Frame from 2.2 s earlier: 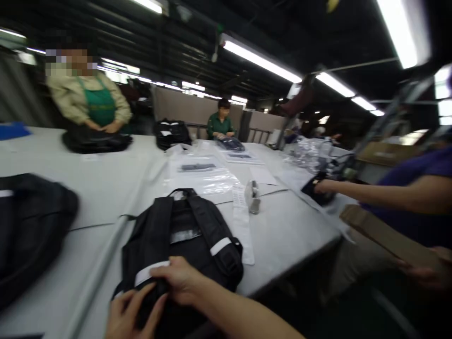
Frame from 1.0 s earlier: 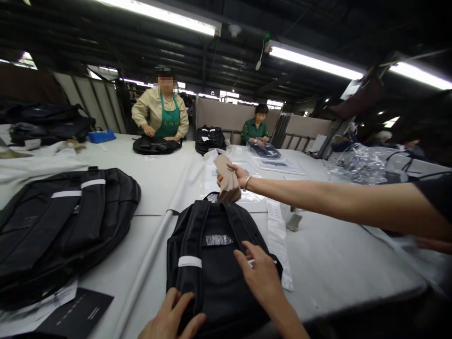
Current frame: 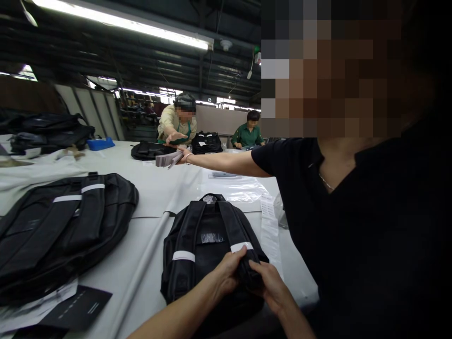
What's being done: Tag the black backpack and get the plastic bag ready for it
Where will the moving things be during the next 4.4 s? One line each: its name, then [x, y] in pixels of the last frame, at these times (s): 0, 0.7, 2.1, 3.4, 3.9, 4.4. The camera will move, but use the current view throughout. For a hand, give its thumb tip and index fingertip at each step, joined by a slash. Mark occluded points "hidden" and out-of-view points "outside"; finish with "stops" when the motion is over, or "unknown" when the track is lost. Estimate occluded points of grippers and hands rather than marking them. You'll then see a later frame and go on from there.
black backpack: [210, 256] [210, 258] [215, 255] [213, 250] [213, 244] [208, 232]
left hand: [246, 246]/[252, 253] [246, 241]/[256, 248] [197, 268]/[193, 251] unknown

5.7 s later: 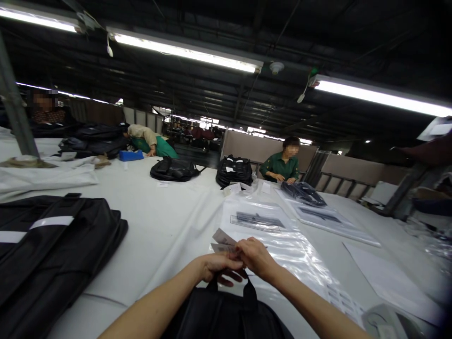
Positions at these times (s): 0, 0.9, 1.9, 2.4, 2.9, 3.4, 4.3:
black backpack: [226, 320] [212, 323] outside outside outside outside outside
bunch of paper hang tags: [225, 243] [228, 240] outside outside outside [223, 332] outside
left hand: [246, 269]/[246, 268] [224, 248]/[222, 253] [225, 297]/[225, 278] [225, 336]/[231, 287] outside/[195, 331] outside/[196, 310] outside/[195, 296]
right hand: [241, 253]/[235, 255] [253, 298]/[248, 284] outside/[239, 300] [243, 324]/[228, 326] [248, 336]/outside [205, 326]/outside outside

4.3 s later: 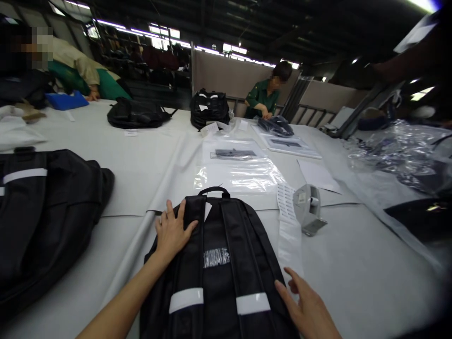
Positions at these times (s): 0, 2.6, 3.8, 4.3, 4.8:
black backpack: [215, 271] [214, 226] [210, 222] stops
left hand: [194, 219]/[185, 200] [205, 214]/[211, 207] [207, 193]/[204, 201] [208, 220]/[210, 191] [202, 225]/[210, 207]
right hand: [279, 279]/[281, 266] [207, 212]/[206, 215] [216, 188]/[222, 200] [217, 196]/[215, 196] [222, 201]/[216, 198]

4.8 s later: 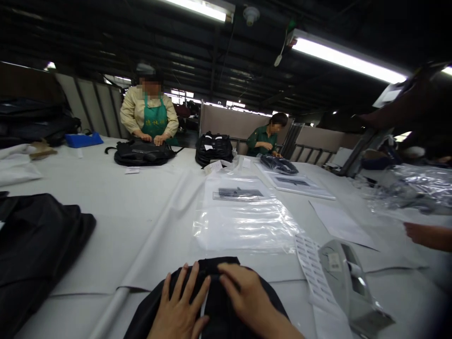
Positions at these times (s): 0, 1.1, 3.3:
black backpack: [210, 306] [222, 281] [222, 281]
left hand: [198, 313]/[212, 281] [239, 230]/[233, 222] [178, 195]/[168, 195]
right hand: [229, 274]/[221, 267] [249, 216]/[249, 225] [286, 216]/[294, 222]

